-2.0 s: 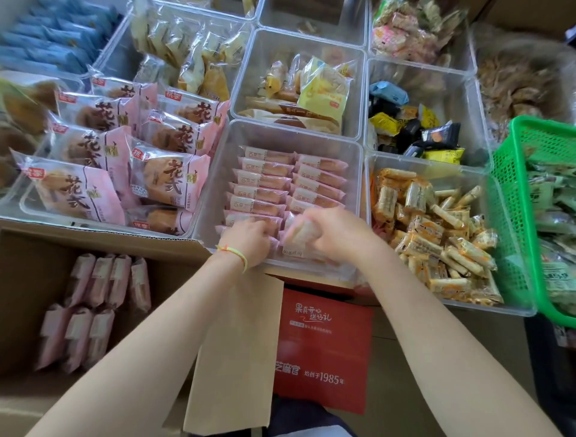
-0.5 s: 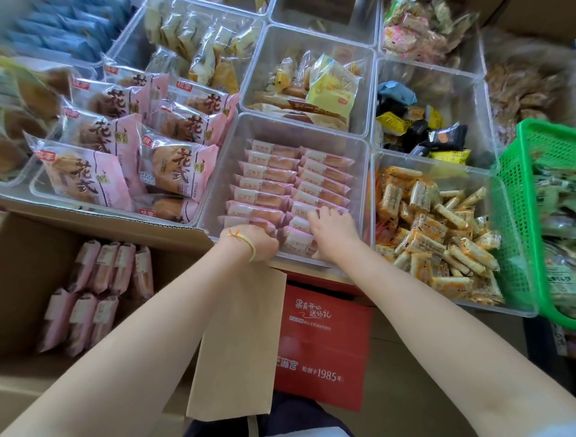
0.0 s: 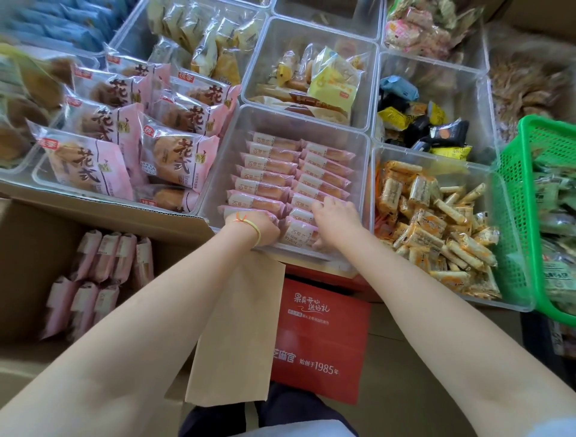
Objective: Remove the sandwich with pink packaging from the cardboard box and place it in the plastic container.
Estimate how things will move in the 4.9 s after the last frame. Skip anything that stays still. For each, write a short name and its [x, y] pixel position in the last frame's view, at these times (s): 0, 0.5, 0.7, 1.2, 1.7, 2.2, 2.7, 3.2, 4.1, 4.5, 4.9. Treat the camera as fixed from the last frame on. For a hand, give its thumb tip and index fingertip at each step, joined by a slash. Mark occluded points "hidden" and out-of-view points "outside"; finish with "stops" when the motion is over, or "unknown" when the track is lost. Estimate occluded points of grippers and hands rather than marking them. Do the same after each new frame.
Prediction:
pink-wrapped sandwich: [301, 233] [319, 234] [319, 234] [319, 234] [319, 234] [319, 234] [319, 234] [319, 234] [301, 240] stops
pink-wrapped sandwich: [144, 261] [144, 261] [144, 261] [142, 262] [121, 286] [270, 271] [238, 220] [231, 225] [228, 230] stops
left hand: [278, 226]/[270, 228] [130, 303]/[141, 303] [90, 323]/[92, 333] [83, 322]/[87, 334] [78, 277]/[101, 278] [204, 249]/[219, 259] [223, 259]/[232, 220] [224, 258]/[232, 218] [272, 228]/[271, 223] [274, 231]/[270, 226] [243, 261]/[246, 267]
right hand: [313, 239]/[317, 206] [160, 294]/[161, 305] [118, 298]/[120, 296] [115, 285]/[125, 280] [102, 300]/[117, 260] [259, 267]/[257, 254] [248, 223]/[247, 224] [248, 223]/[243, 226] [319, 241]/[312, 238] [306, 229]/[296, 229] [272, 238]/[266, 249]

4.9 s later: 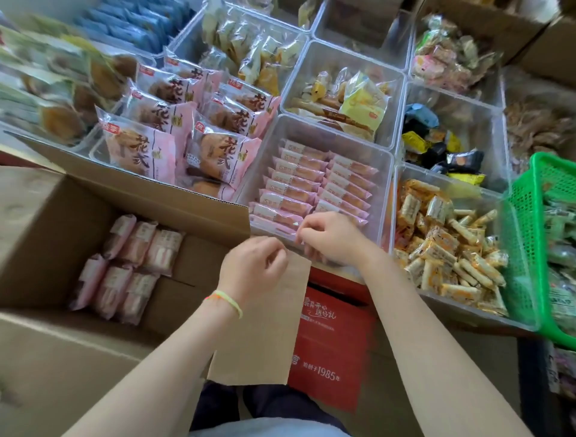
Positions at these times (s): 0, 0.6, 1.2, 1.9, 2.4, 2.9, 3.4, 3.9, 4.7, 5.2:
pair of pink-wrapped sandwiches: [151, 248] [151, 248] [144, 239] [165, 249] [197, 267] [306, 266] [334, 157] [298, 141] [294, 139] [307, 144]
left hand: [279, 251]/[278, 258] [93, 285]/[91, 301] [83, 284]/[86, 298] [90, 265]/[100, 273] [183, 255]/[201, 246] [301, 233]/[298, 244] [302, 209]/[294, 202] [305, 212]/[293, 202] [302, 211]/[293, 206] [303, 215]/[308, 213]
right hand: [306, 233]/[300, 243] [168, 278]/[167, 276] [117, 240]/[126, 247] [138, 254]/[157, 253] [168, 268]/[219, 225] [286, 265]/[302, 248] [316, 167]/[350, 142] [303, 156]/[305, 111] [287, 143]/[298, 108] [321, 236]/[312, 240]

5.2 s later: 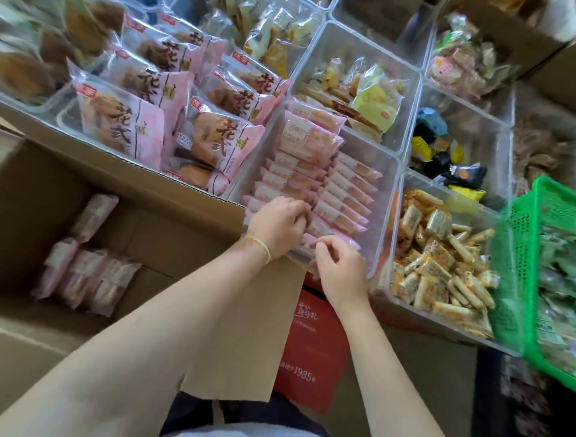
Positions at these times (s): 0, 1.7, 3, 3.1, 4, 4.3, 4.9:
pair of pink-wrapped sandwiches: [99, 280] [109, 254] [338, 219] [334, 190] [298, 153] [303, 151] [303, 151]
left hand: [302, 217]/[308, 215] [29, 273]/[17, 290] [286, 251]/[290, 253] [292, 242]/[293, 236] [310, 241]/[289, 233] [309, 240]/[294, 236] [88, 277]/[98, 275]
right hand: [321, 244]/[310, 248] [66, 270]/[81, 274] [325, 220]/[353, 204] [320, 197]/[354, 173] [288, 161]/[307, 130] [319, 191]/[322, 179] [164, 280]/[160, 290]

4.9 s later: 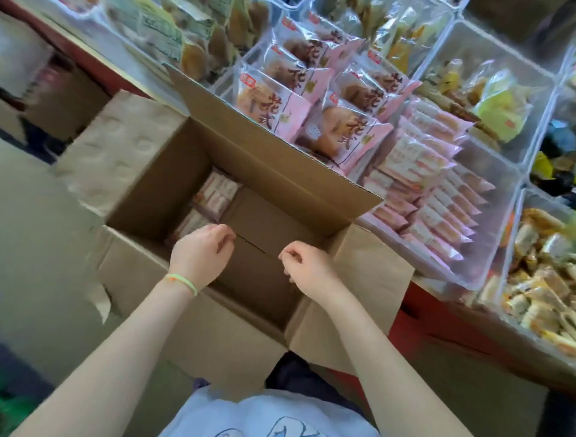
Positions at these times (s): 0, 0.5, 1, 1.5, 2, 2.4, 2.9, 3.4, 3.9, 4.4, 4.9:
pair of pink-wrapped sandwiches: [204, 210] [204, 210] [205, 201] [208, 189] [217, 198] [240, 231] [378, 257] [407, 173] [391, 178] [406, 181] [406, 181]
left hand: [227, 238]/[230, 239] [172, 236]/[166, 249] [164, 217]/[158, 231] [158, 212]/[154, 226] [161, 212]/[153, 223] [204, 193]/[216, 207] [355, 227]/[375, 240] [398, 249]/[395, 216] [398, 256]/[398, 216] [398, 259]/[399, 216] [386, 267]/[395, 235]
right hand: [286, 253]/[280, 261] [203, 235]/[201, 242] [192, 229]/[197, 233] [202, 182]/[208, 192] [203, 187]/[211, 196] [239, 223]/[235, 215] [374, 252]/[381, 239] [400, 191]/[429, 152] [379, 189]/[411, 151] [454, 208]/[453, 205] [430, 233]/[424, 231]

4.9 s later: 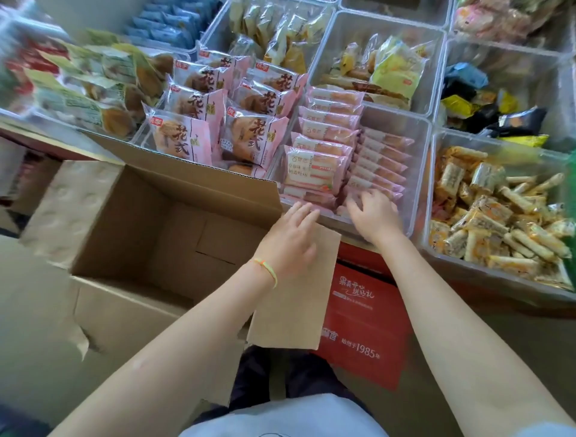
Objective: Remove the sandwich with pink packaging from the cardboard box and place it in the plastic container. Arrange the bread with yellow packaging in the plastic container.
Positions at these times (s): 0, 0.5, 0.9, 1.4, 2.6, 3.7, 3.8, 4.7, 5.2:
yellow bread packet: [83, 111] [83, 111] [83, 111] [83, 111] [92, 111] [91, 114] [95, 114] [102, 115] [100, 114]
yellow bread packet: hidden hidden [66, 108] [66, 108] [77, 107] [117, 116] stops
left hand: [312, 240]/[315, 210] [175, 261]/[187, 263] outside/[15, 253] [10, 163]/[28, 166] [30, 89]/[38, 71] [36, 85]/[39, 87] [36, 89]/[39, 85] [37, 87]/[40, 82] [45, 83]/[41, 79]
right hand: [352, 198]/[355, 200] [231, 237]/[226, 237] [39, 248]/[36, 255] [37, 157]/[38, 159] [55, 110]/[73, 99] [60, 97]/[70, 92] [59, 96]/[73, 91] [73, 93]/[81, 100] [67, 87]/[72, 94]

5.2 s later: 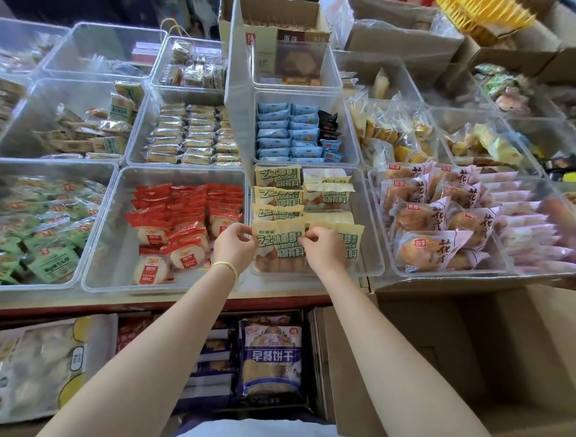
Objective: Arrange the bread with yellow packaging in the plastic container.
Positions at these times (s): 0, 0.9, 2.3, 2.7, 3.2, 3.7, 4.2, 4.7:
yellow bread packet: [340, 246] [327, 241] stops
left hand: [256, 237]/[254, 233] [283, 259]/[261, 249] [294, 261]/[245, 223] [298, 234]/[251, 199] [291, 221]/[254, 192] stops
right hand: [301, 235]/[302, 240] [333, 224]/[350, 224] [357, 213]/[344, 223] [355, 201]/[336, 217] [353, 185]/[337, 205] [351, 162]/[334, 178] [337, 146]/[341, 163] [292, 157]/[290, 162]

